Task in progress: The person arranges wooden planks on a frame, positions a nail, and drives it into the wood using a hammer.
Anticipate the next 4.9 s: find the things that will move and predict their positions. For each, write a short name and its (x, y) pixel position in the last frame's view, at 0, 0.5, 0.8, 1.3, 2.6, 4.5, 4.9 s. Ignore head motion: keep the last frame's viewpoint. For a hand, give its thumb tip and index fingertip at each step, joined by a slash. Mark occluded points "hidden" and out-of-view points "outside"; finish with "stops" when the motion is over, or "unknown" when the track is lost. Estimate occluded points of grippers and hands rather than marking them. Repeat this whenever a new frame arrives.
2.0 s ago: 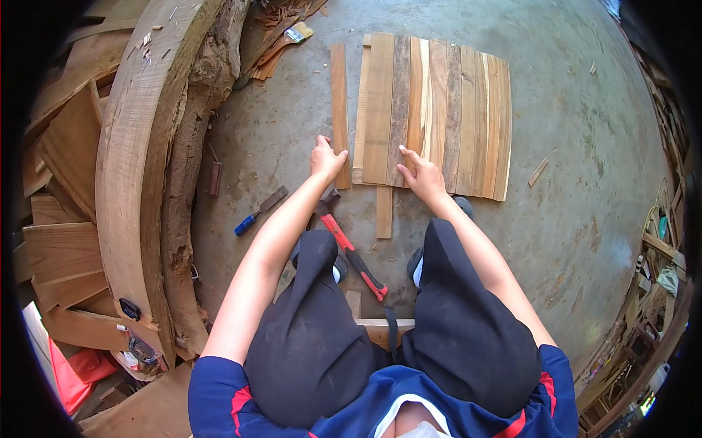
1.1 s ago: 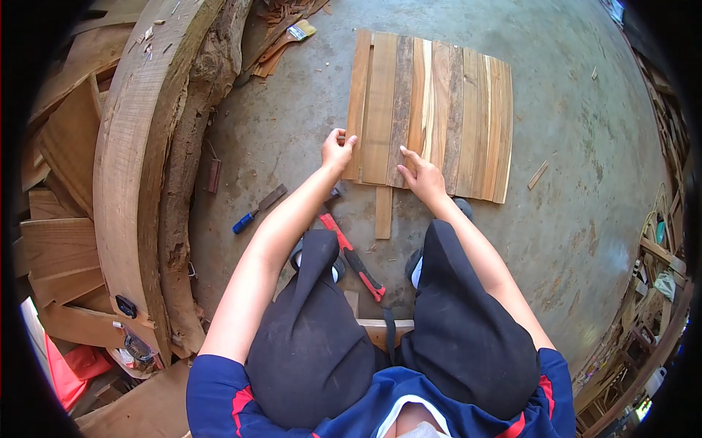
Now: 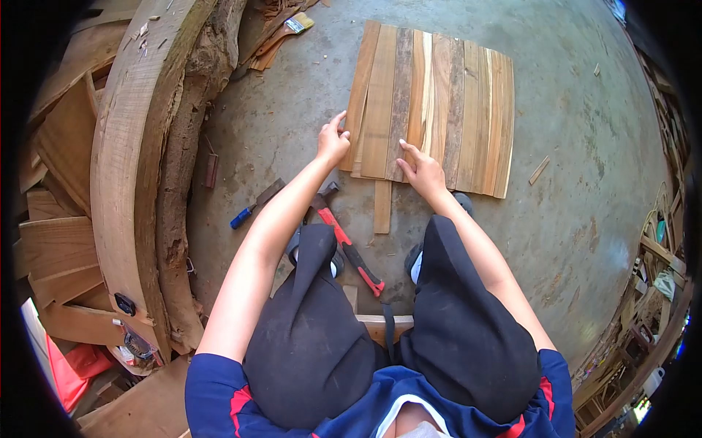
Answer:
left hand: (347, 134)/(345, 112) (351, 137)/(347, 115) (352, 138)/(348, 116) (371, 148)/(370, 121) (368, 152)/(369, 128) (358, 148)/(359, 121) (357, 148)/(347, 118)

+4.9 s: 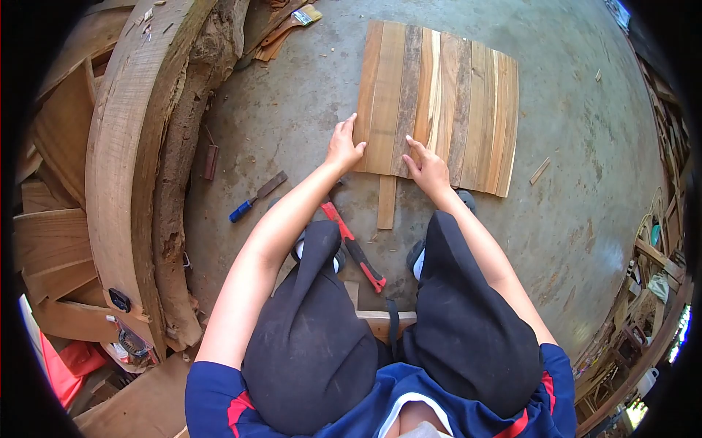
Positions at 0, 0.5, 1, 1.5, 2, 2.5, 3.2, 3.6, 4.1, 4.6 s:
narrow reddish-brown wooden plank: (366, 92) (366, 93) (354, 93) (309, 106) (279, 118) (368, 91) (380, 82) (385, 82) (402, 103) (400, 102)
wide tan wooden plank: (387, 96) (387, 96) (374, 96) (333, 110) (303, 117) (391, 100) (401, 100) (399, 99) (412, 103) (411, 103)
rough gray-brown wooden plank: (409, 99) (408, 99) (394, 99) (381, 98) (372, 105) (375, 100) (380, 92) stops
left hand: (363, 142)/(354, 112) (370, 135)/(356, 131) (356, 135)/(344, 130) (314, 152)/(301, 149) (292, 158)/(280, 155) (367, 140)/(358, 129) (378, 139)/(366, 128) (381, 140)/(368, 127) (385, 138)/(385, 135) (404, 145)/(386, 128)
right hand: (406, 158)/(409, 139) (405, 158)/(408, 140) (388, 159)/(389, 139) (374, 157)/(375, 139) (372, 165)/(373, 142) (408, 134)/(405, 130) (398, 148)/(405, 123) (402, 147)/(405, 123) (414, 148)/(417, 130) (411, 147)/(412, 134)

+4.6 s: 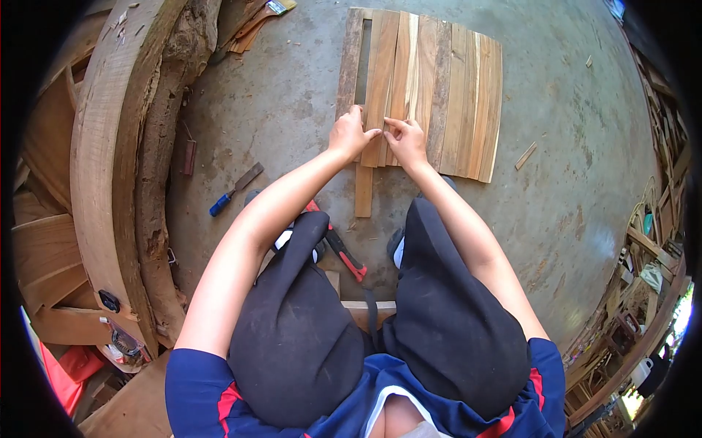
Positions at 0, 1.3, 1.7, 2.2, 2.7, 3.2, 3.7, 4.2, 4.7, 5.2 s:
narrow reddish-brown wooden plank: (375, 88) (362, 84) (362, 81) (352, 81) (358, 81) stops
left hand: (380, 131)/(360, 115) (357, 123)/(351, 115) (357, 120)/(352, 109) (345, 122)/(340, 102) (350, 124)/(347, 102) (351, 121)/(353, 98) (328, 118)/(317, 100) (357, 128)/(356, 102) (357, 131)/(361, 107) (345, 124)/(348, 100)
right hand: (387, 133)/(388, 119) (379, 151)/(381, 126) (375, 168)/(376, 125) unknown

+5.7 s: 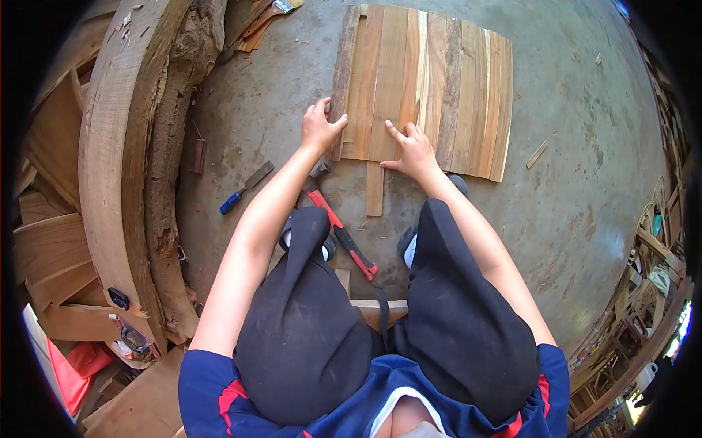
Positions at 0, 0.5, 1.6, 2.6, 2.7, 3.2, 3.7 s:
rough gray-brown wooden plank: (341, 81) (351, 80) (351, 79) (386, 160) (375, 168) (347, 112) (347, 79)
left hand: (346, 117)/(329, 99) (357, 118)/(338, 94) (325, 170)/(315, 162) (314, 156)/(321, 134) (311, 149)/(322, 129) (357, 162)/(348, 151) (352, 120)/(342, 111)
right hand: (386, 163)/(387, 122) (386, 162)/(387, 122) (401, 157)/(411, 155) (408, 124)/(378, 153) (385, 154)/(367, 164) (345, 128)/(339, 121) (369, 143)/(363, 121)

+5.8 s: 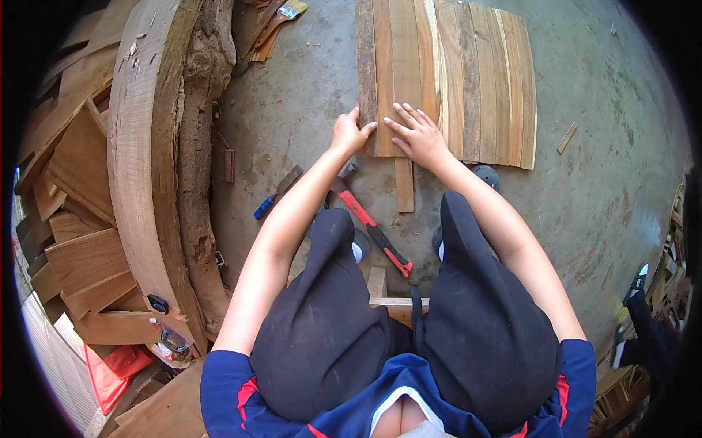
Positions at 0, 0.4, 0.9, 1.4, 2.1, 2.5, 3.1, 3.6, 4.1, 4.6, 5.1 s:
left hand: (376, 127)/(363, 112) (369, 136)/(347, 114) (339, 219)/(339, 208) (324, 219)/(326, 212) (329, 227)/(328, 214) unknown
right hand: (395, 138)/(387, 118) (395, 139)/(386, 118) (449, 189)/(448, 183) (416, 183)/(416, 178) (397, 174)/(393, 171) unknown

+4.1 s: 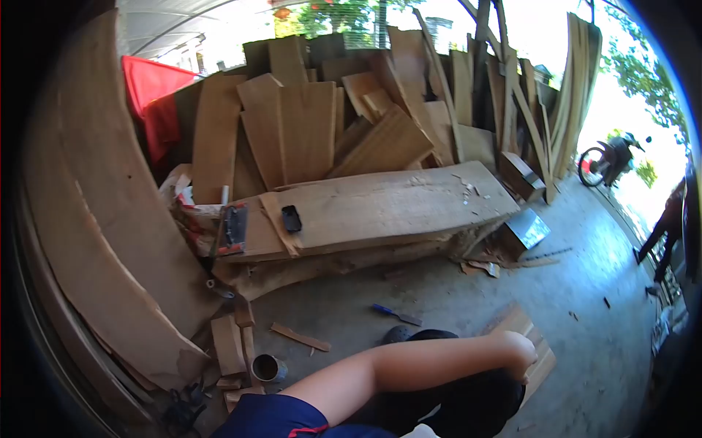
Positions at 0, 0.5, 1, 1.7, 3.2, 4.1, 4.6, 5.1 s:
left hand: (523, 385)/(525, 364) (528, 381)/(525, 363) (513, 375)/(519, 365) (530, 382)/(525, 370) (501, 379)/(493, 382) (525, 374)/(518, 367) (522, 375)/(516, 367) (521, 371)/(516, 361)
right hand: (578, 348)/(588, 348) (617, 282)/(624, 283) (597, 316)/(587, 318) (588, 313)/(582, 316) (512, 312)/(511, 322) (510, 308)/(510, 311) (509, 308)/(509, 308) (520, 317)/(514, 318)

